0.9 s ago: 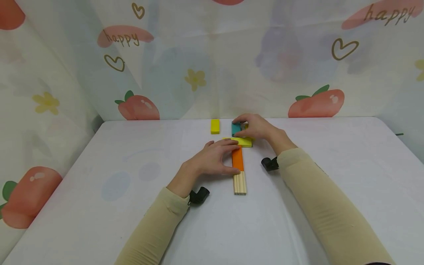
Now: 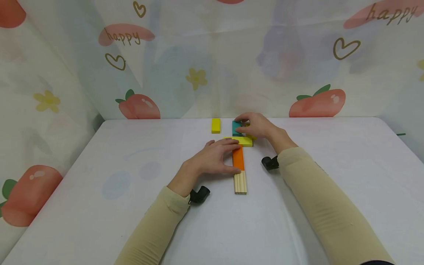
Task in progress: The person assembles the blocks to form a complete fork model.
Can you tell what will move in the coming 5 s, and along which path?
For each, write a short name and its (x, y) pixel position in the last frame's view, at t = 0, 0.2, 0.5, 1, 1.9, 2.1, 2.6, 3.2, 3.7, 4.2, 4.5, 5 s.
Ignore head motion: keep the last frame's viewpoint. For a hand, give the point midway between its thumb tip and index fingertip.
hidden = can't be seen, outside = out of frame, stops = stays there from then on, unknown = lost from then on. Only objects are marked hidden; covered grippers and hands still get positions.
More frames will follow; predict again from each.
right hand: (243, 126) (243, 126) (243, 127) (243, 128) (243, 129) (243, 129) (244, 129) (246, 127) (247, 132) (245, 137) (245, 139) (245, 141)

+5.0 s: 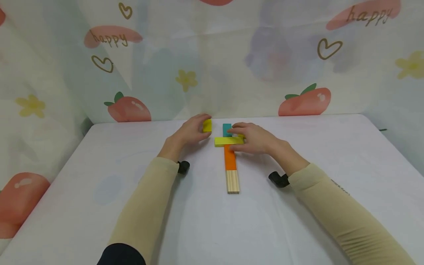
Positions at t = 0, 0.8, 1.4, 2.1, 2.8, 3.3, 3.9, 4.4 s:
short yellow block: (207, 126) (208, 126) (207, 126) (210, 126) (212, 130) stops

